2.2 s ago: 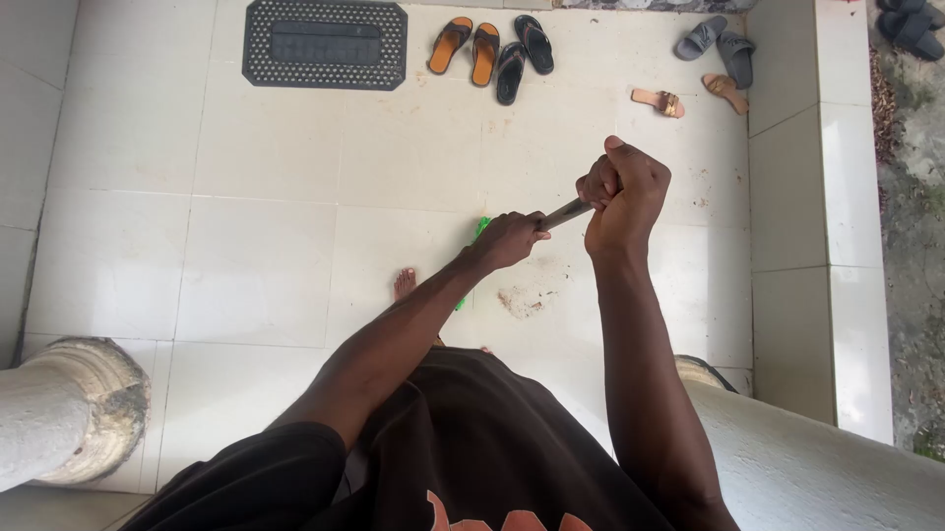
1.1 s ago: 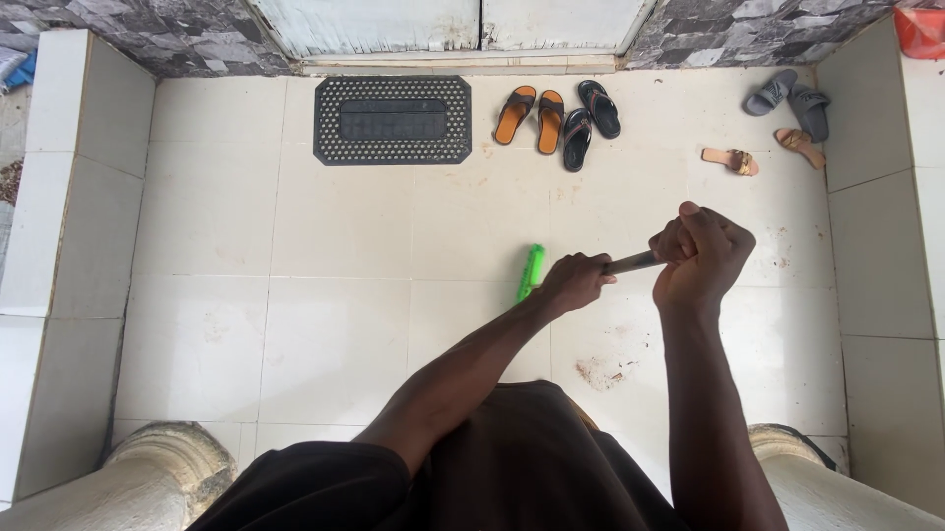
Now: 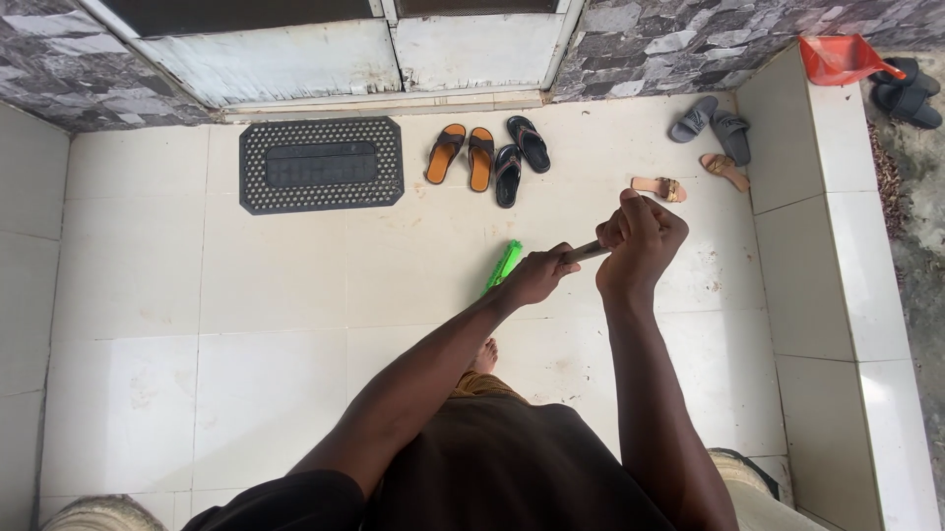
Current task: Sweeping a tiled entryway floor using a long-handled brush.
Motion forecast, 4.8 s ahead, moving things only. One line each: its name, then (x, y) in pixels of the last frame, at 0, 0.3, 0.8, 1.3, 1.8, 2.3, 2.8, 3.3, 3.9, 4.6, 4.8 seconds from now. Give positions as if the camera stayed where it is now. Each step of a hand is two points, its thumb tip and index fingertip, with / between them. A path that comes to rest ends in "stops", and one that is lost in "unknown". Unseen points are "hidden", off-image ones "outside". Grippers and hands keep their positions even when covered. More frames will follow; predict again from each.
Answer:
green long-handled brush: (505, 267) (446, 213) (446, 183) (499, 182) (470, 160) (554, 232) (576, 232) (626, 243) (671, 302) (622, 198) (617, 200)
left hand: (579, 264)/(568, 263) (549, 232)/(540, 228) (542, 229)/(535, 225) (594, 252)/(582, 247) (553, 249)/(550, 243) (630, 300)/(621, 295) (637, 294)/(634, 286) (680, 314)/(672, 309) (715, 369)/(704, 360) (648, 303)/(641, 295) (643, 311)/(632, 304)
right hand: (627, 196)/(635, 239) (637, 173)/(640, 212) (619, 171)/(613, 203) (691, 195)/(674, 224) (638, 225)/(623, 252) (756, 279)/(737, 307) (779, 286)/(763, 313) (862, 344)/(835, 366) (895, 384)/(866, 409) (783, 317)/(752, 333) (781, 323)/(748, 340)

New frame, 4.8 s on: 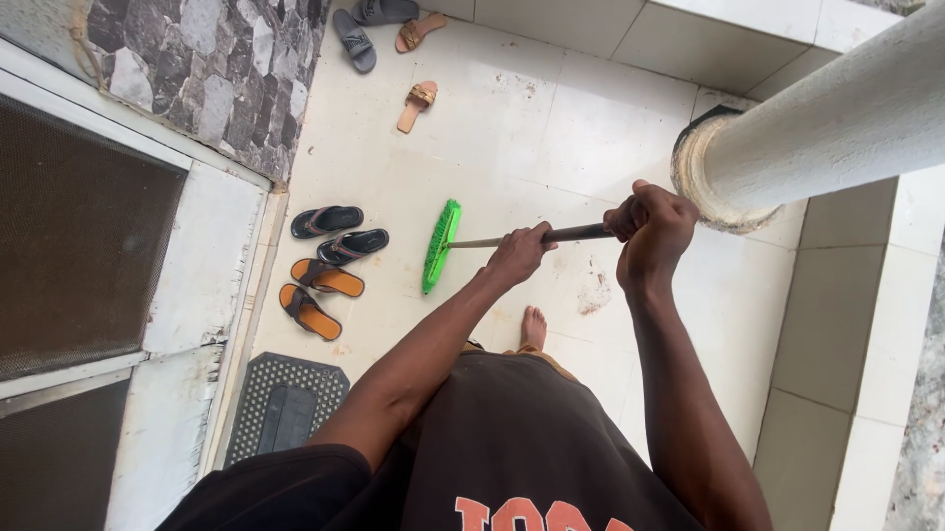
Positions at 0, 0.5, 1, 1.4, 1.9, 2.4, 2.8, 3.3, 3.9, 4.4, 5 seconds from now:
green long-handled brush: (442, 246) (362, 272) (473, 284) (512, 293) (470, 357) (592, 328) (460, 457) (499, 475) outside outside (649, 485)
left hand: (556, 240)/(544, 244) (500, 272)/(492, 270) (581, 278)/(567, 278) (612, 278)/(599, 280) (533, 321)/(522, 320) (659, 278)/(648, 278) (543, 363)/(532, 363) (563, 388)/(553, 383) (537, 425)/(526, 424) (517, 429)/(509, 428) (681, 375)/(674, 374)
right hand: (641, 185)/(649, 229) (585, 245)/(594, 285) (646, 233)/(653, 279) (745, 247)/(749, 292) (610, 292)/(627, 324) (800, 236)/(806, 281) (633, 341)/(654, 372) (603, 423)/(631, 457) (634, 494)/(657, 523) (577, 480)/(607, 504) (847, 456)/(878, 484)

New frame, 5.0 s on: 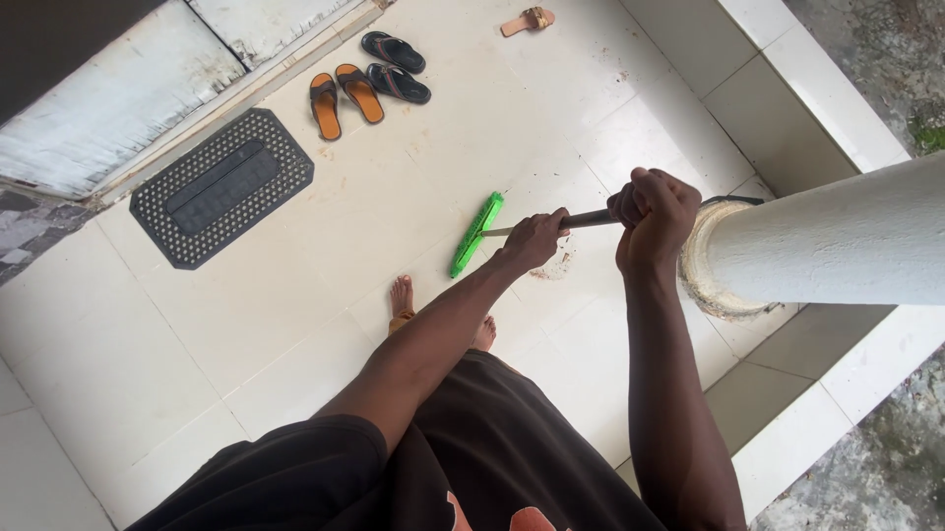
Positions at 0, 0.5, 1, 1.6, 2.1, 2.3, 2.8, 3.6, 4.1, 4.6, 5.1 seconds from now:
green long-handled brush: (477, 235) (321, 293) (391, 291) (213, 406) (294, 389) (316, 386) (293, 412) (489, 299) (406, 308) (454, 230) (260, 202)
left hand: (567, 225)/(562, 225) (441, 277)/(436, 276) (486, 240)/(479, 239) (368, 331)/(361, 331) (406, 320)/(399, 316) (431, 321)/(426, 315) (416, 340)/(408, 339) (569, 239)/(565, 237) (492, 253)/(486, 250) (537, 193)/(531, 199) (387, 198)/(388, 189)
right hand: (637, 176)/(645, 213) (493, 249)/(510, 275) (454, 182)/(476, 212) (368, 308)/(387, 339) (328, 321)/(344, 357) (389, 323)/(407, 360) (438, 322)/(461, 351) (648, 168)/(671, 207) (544, 202)/(560, 229) (548, 91)/(575, 135) (393, 112)/(403, 138)

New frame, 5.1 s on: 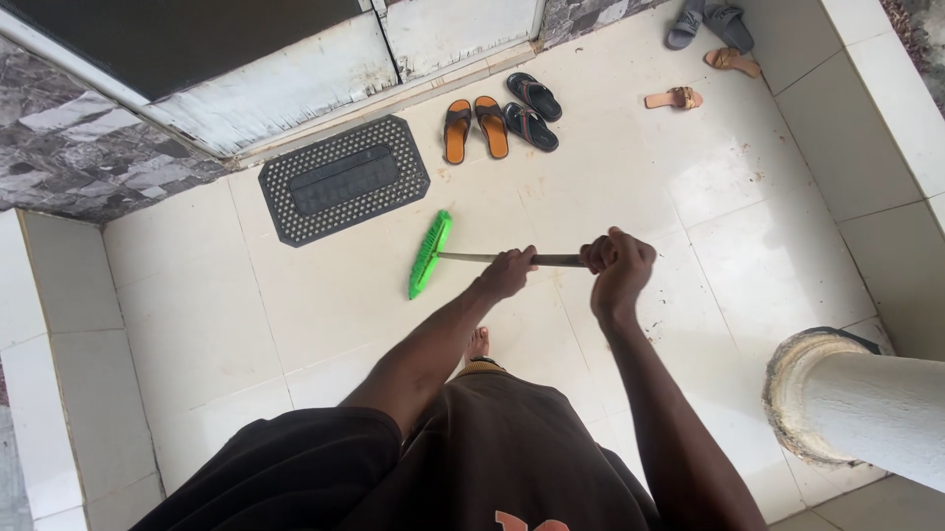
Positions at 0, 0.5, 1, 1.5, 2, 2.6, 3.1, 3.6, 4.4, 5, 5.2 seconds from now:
green long-handled brush: (430, 254) (586, 257) (441, 201) (680, 286) (555, 191) (641, 191) (484, 115) (415, 127) (468, 144) (651, 213) (641, 216)
left hand: (528, 267)/(532, 259) (666, 262)/(662, 258) (550, 227)/(547, 222) (722, 235)/(711, 235) (648, 190)/(643, 187) (718, 199)/(708, 199) (591, 141)/(588, 137) (527, 150)/(525, 147) (573, 169)/(573, 162) (745, 240)/(738, 239) (735, 252)/(726, 252)
right hand: (611, 231)/(617, 261) (711, 174)/(718, 211) (650, 187)/(648, 216) (795, 125)/(796, 161) (813, 109)/(815, 146) (854, 74)/(849, 112) outside/(712, 42) (625, 22)/(608, 61) (698, 56)/(685, 101) outside/(928, 200) outside/(938, 236)

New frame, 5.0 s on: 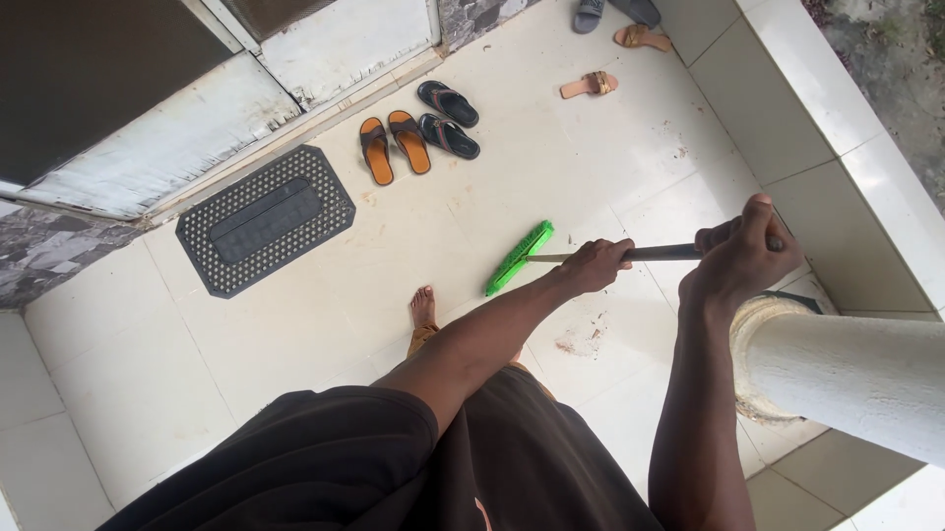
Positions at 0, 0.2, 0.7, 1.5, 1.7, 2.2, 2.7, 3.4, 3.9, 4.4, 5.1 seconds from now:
green long-handled brush: (520, 257) (509, 262) (496, 264) (291, 355) (246, 396) (363, 378) (171, 499) (264, 486) (302, 494) (502, 468) outside
left hand: (628, 259)/(622, 258) (621, 272)/(614, 271) (588, 279)/(586, 275) (440, 295)/(430, 290) (382, 328)/(374, 326) (461, 309)/(455, 307) (313, 382)/(306, 383) (379, 367)/(375, 366) (433, 394)/(427, 392) (600, 394)/(588, 389) (494, 448)/(483, 444)
right hand: (759, 196)/(740, 245) (773, 236)/(756, 279) (714, 259)/(701, 298) (490, 264)/(498, 296) (383, 312)/(396, 339) (373, 304)/(396, 344) (230, 388)/(273, 424) (269, 395)/(313, 419) (436, 424)/(455, 461) (676, 435)/(692, 486) (574, 484)/(584, 526)

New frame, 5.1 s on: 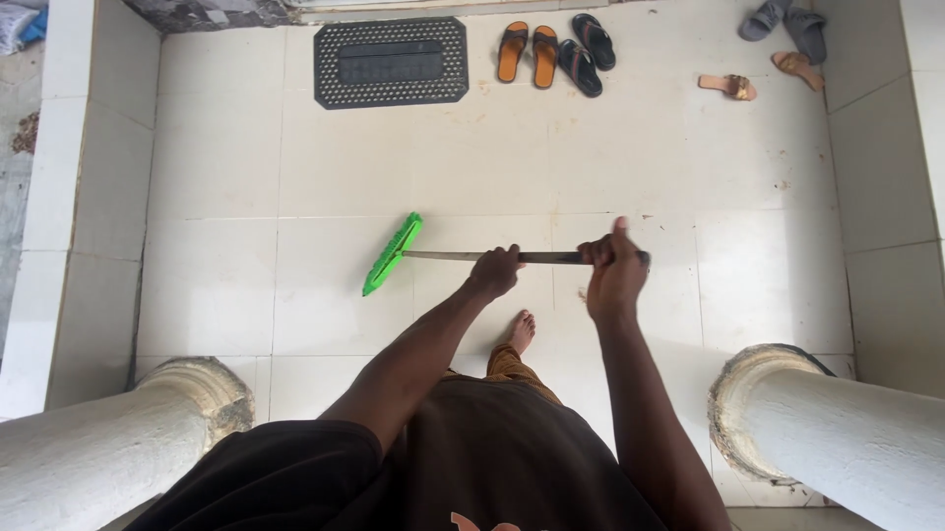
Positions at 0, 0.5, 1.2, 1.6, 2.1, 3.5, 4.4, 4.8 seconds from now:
green long-handled brush: (391, 254) (395, 306) (283, 330) (384, 354) (576, 349) (406, 448) (386, 489) (317, 511)
left hand: (522, 264)/(513, 259) (500, 275)/(491, 272) (417, 302)/(412, 299) (496, 316)/(493, 313) (659, 323)/(651, 321) (506, 375)/(498, 368) (482, 406)/(476, 399) (435, 416)/(429, 410)
right hand: (626, 218)/(615, 259) (475, 209)/(501, 259) (421, 274)/(437, 319) (526, 280)/(539, 326) (761, 285)/(758, 340) (520, 412)/(544, 437) (413, 466)/(459, 507) (421, 471)/(454, 500)

